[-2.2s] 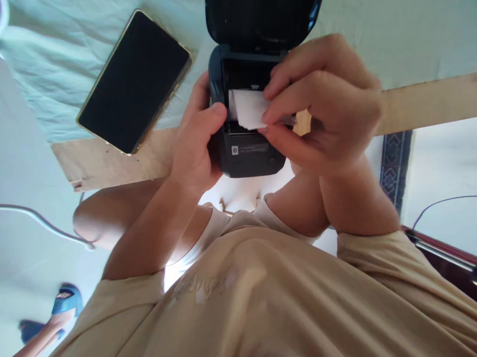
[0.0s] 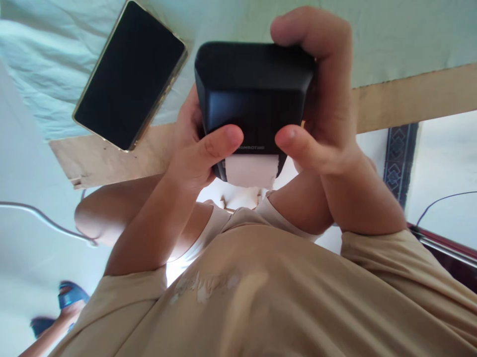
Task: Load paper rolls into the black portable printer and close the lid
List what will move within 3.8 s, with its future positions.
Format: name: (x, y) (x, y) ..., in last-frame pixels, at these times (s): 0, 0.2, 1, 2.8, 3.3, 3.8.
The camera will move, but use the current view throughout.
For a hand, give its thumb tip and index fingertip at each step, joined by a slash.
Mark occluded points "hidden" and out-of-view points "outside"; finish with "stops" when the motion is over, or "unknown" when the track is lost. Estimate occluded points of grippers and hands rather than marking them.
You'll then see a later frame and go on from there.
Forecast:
black portable printer: (252, 109) (255, 110) (256, 107) hidden hidden (242, 96)
white paper roll with wide black core: (251, 169) (253, 168) (255, 165) (247, 158) stops
left hand: (230, 131)/(238, 80) (231, 127)/(239, 76) (236, 131)/(242, 69) unknown
right hand: (286, 145)/(267, 37) (282, 143)/(266, 37) (282, 138)/(270, 36) (279, 149)/(269, 143) (276, 149)/(267, 143) (282, 145)/(271, 145)

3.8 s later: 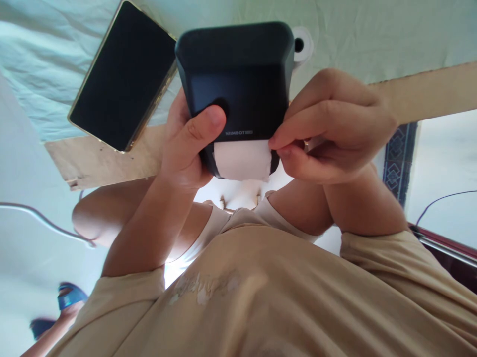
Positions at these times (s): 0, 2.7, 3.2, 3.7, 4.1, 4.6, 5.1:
black portable printer: (236, 97) (242, 103) (256, 100) (253, 102) (257, 100) (253, 99) (238, 93)
white paper roll with wide black core: (242, 160) (240, 159) (258, 118) (261, 116) (265, 125) hidden hidden
right hand: (278, 146)/(266, 146) (289, 136)/(282, 55) unknown

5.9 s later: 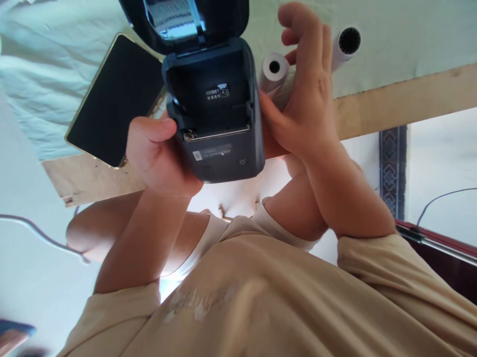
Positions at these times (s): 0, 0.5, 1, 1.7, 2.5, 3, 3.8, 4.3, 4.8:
black portable printer: (214, 104) (220, 108) (236, 114) (239, 112) (230, 111) (234, 114) (236, 118) stops
white paper roll with narrow core: (273, 74) (276, 73) (265, 89) (244, 119) (232, 124) (237, 127) (241, 163) (244, 168) (242, 171)
left hand: (177, 117)/(206, 87) (180, 127)/(205, 94) (216, 139)/(214, 93) (217, 138)/(217, 90) (230, 146)/(201, 79) (231, 149)/(205, 77) (234, 169)/(203, 72) (238, 175)/(217, 84) (212, 146)/(202, 71)
right hand: (256, 99)/(276, 18) (258, 94)/(261, 55) unknown

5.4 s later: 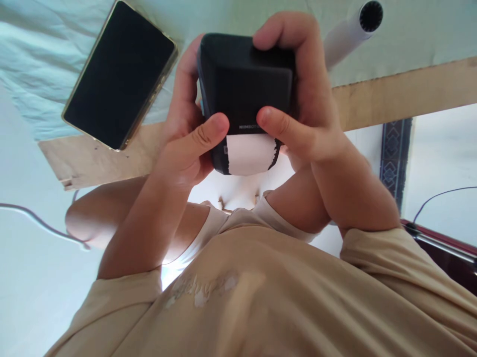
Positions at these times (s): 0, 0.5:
left hand: (228, 131)/(213, 40) (199, 106)/(218, 59)
right hand: (276, 122)/(253, 46) (266, 120)/(250, 48)

